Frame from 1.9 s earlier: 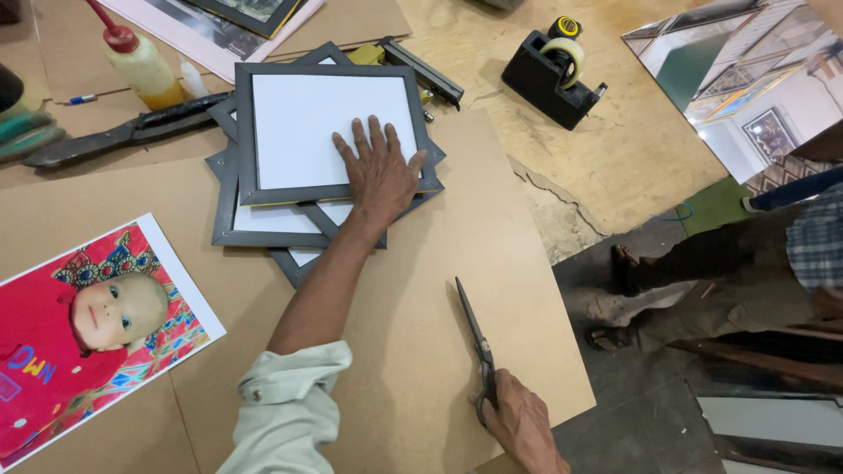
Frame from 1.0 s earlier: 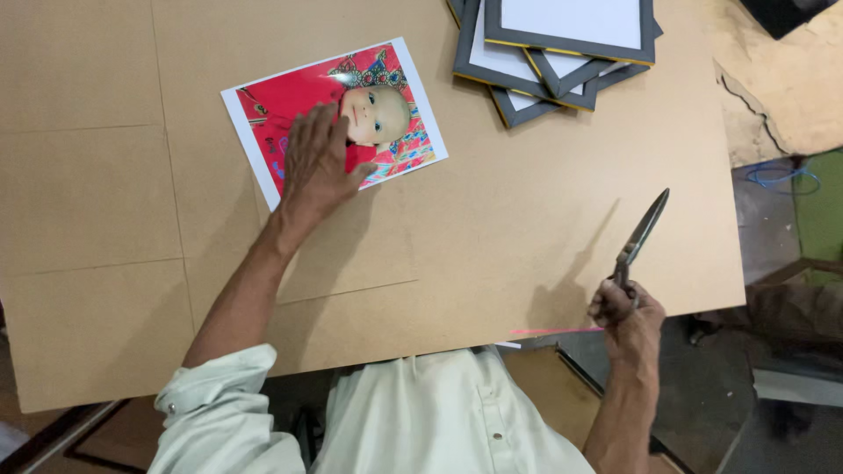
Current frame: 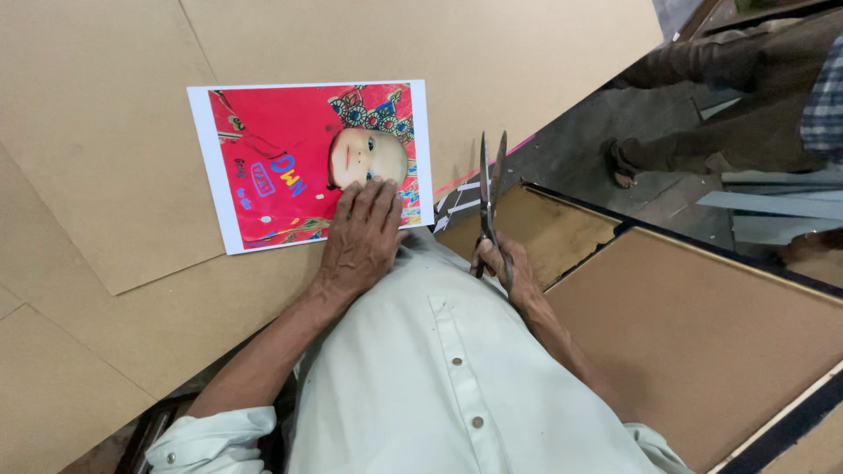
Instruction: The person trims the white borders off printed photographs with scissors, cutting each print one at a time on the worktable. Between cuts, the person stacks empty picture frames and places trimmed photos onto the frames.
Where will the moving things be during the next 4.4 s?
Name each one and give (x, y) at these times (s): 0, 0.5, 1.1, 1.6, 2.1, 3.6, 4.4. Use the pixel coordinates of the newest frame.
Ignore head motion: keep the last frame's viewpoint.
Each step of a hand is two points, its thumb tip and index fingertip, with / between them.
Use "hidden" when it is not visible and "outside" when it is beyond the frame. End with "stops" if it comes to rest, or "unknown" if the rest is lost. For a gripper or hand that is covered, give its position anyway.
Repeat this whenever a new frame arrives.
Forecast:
red baby photo print: (314, 165) (313, 102) (315, 100) (318, 104) (318, 104) (398, 113) (392, 91)
large metal scissors: (489, 217) (473, 224) (464, 220) (453, 212) (450, 210) (526, 225) (484, 216)
left hand: (406, 240)/(397, 197) (406, 169)/(395, 144) (410, 169)/(400, 141) (416, 172)/(404, 143) (415, 173)/(406, 143) (459, 213)/(452, 159) (447, 178)/(444, 149)
right hand: (482, 240)/(478, 257) (472, 248)/(472, 266) (461, 245)/(463, 262) (445, 235)/(454, 253) (446, 237)/(457, 257) (511, 248)/(511, 262) (478, 239)/(480, 259)

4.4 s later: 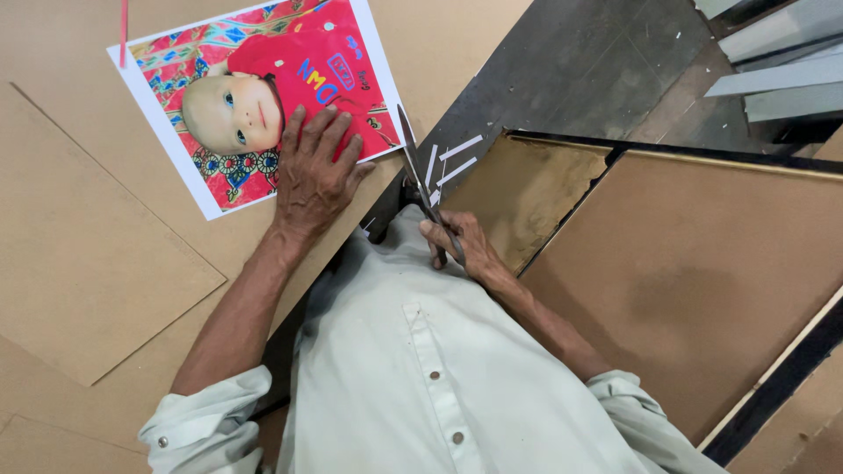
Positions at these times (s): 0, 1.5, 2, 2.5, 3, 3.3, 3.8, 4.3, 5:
red baby photo print: (261, 101) (277, 111) (281, 118) (292, 128) (305, 141) (313, 152) (331, 155) (305, 92) (293, 81)
large metal scissors: (425, 198) (423, 193) (422, 192) (423, 186) (428, 176) (430, 170) (436, 151) (469, 149) (441, 195)
left hand: (371, 170)/(356, 140) (377, 179)/(376, 159) (379, 189)/(383, 167) (386, 199)/(390, 177) (393, 216)/(400, 190) (397, 224)/(404, 201) (396, 244)/(406, 222) (376, 194)/(338, 141) (378, 200)/(351, 109)
right hand: (424, 224)/(436, 243) (414, 219)/(434, 239) (413, 219)/(434, 241) (410, 211)/(433, 232) (413, 201)/(430, 218) (414, 192)/(420, 206) (421, 174)/(427, 190) (450, 186)/(458, 202) (439, 222)/(443, 242)

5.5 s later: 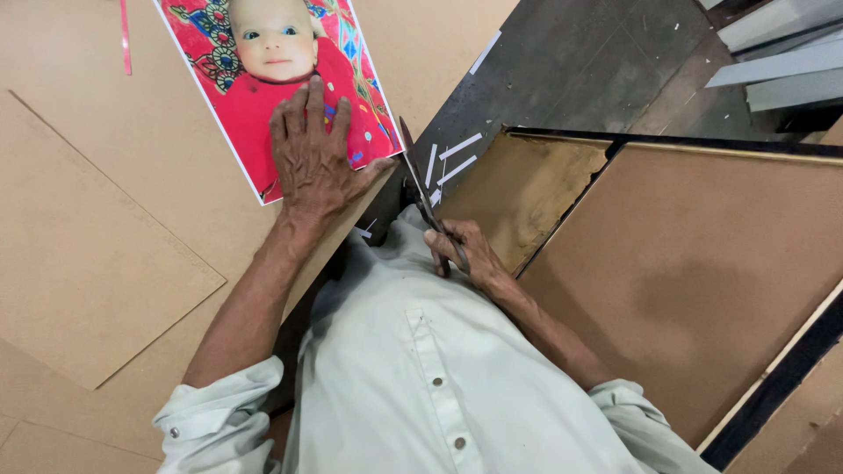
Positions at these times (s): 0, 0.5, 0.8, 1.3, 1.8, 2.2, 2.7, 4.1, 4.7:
red baby photo print: (279, 76) (281, 80) (283, 80) (293, 93) (307, 112) (319, 121) (331, 136) (306, 108) (276, 86)
large metal scissors: (425, 204) (423, 198) (421, 196) (420, 194) (424, 189) (424, 179) (424, 167) (466, 139) (455, 195)
left hand: (392, 163)/(341, 100) (395, 164)/(343, 100) (386, 166)/(378, 137) (384, 183)/(387, 160) (393, 202)/(398, 178) (399, 217)/(405, 193) (405, 237)/(413, 212) (390, 201)/(366, 147) (359, 160)/(345, 131)
right hand: (428, 234)/(440, 253) (421, 229)/(442, 251) (420, 230)/(443, 251) (416, 226)/(436, 246) (414, 221)/(433, 238) (414, 211)/(428, 227) (412, 188)/(416, 204) (450, 175)/(457, 196) (454, 220)/(459, 243)

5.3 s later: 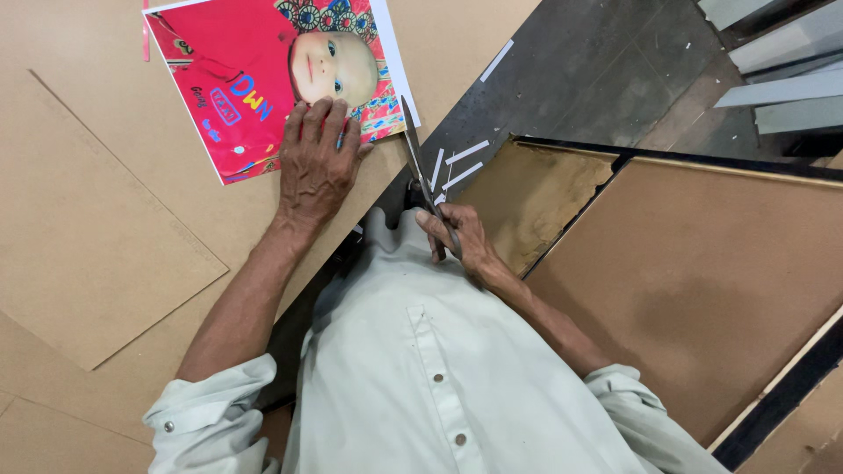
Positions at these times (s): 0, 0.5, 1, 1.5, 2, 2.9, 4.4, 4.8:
red baby photo print: (286, 75) (286, 76) (284, 70) (294, 86) (299, 99) (317, 126) (292, 28) (304, 82)
large metal scissors: (425, 192) (424, 188) (424, 184) (425, 179) (428, 176) (432, 164) (469, 158) (476, 174)
left hand: (369, 147)/(353, 119) (371, 148)/(356, 118) (372, 145)/(364, 114) (382, 161)/(384, 141) (390, 169)/(392, 150) (403, 201)/(408, 178) (398, 182)/(368, 109) (373, 218)/(369, 144)
right hand: (420, 214)/(434, 239) (416, 213)/(435, 237) (415, 214)/(440, 240) (417, 209)/(438, 232) (419, 208)/(439, 228) (423, 194)/(427, 208) (454, 193)/(466, 216) (462, 208)/(474, 232)

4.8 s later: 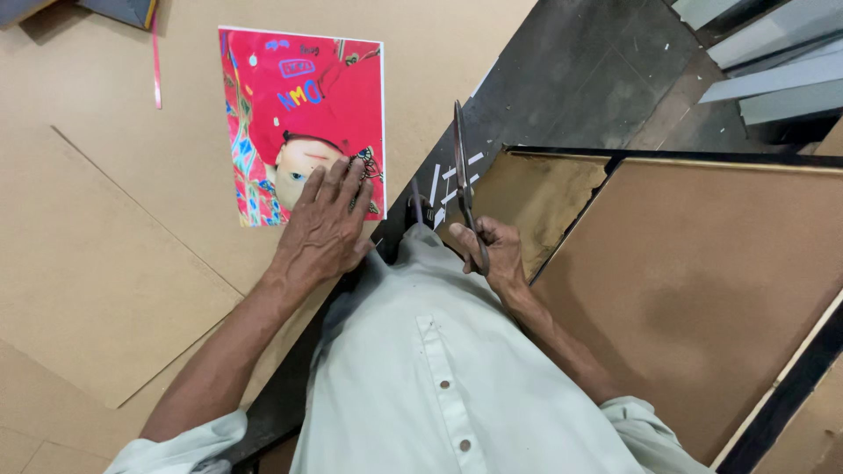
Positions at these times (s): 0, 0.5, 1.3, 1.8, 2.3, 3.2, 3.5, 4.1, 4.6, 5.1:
red baby photo print: (306, 128) (327, 150) (288, 117) (291, 113) (305, 122) (339, 148) (343, 152) (354, 167) (350, 170) (44, 252)
large metal scissors: (466, 195) (451, 223) (425, 211) (426, 212) (423, 206) (430, 197) (433, 191) (434, 181) (431, 159) (425, 44)
left hand: (374, 242)/(366, 177) (396, 225)/(384, 184) (388, 186)/(366, 149) (385, 181)/(374, 153) (386, 197)/(387, 179) (403, 232)/(409, 208) (407, 241)/(413, 215) (416, 258)/(423, 235) (415, 266)/(420, 245) (274, 285)/(263, 263)
right hand: (455, 228)/(469, 248) (452, 249)/(457, 267) (427, 239)/(444, 258) (424, 241)/(445, 258) (420, 235)/(440, 254) (422, 228)/(438, 243) (423, 219)/(431, 233) (419, 196)/(425, 213) (418, 183)/(427, 197) (433, 103)/(463, 99)

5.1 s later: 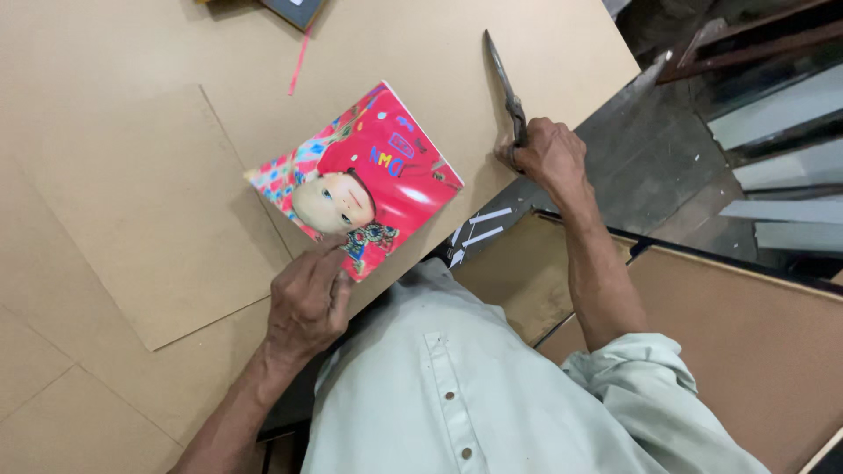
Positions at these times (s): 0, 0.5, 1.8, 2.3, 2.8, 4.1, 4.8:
red baby photo print: (356, 182) (302, 197) outside outside outside outside outside
large metal scissors: (512, 105) (496, 59) (471, 21) (439, 25) (439, 25) (439, 25) hidden
left hand: (344, 272)/(343, 249) (225, 237)/(215, 221) (198, 249)/(79, 283) (204, 250)/(99, 281) (161, 208)/(53, 208) outside outside
right hand: (505, 153)/(531, 157) (499, 96)/(501, 85) (475, 73)/(479, 61) unknown

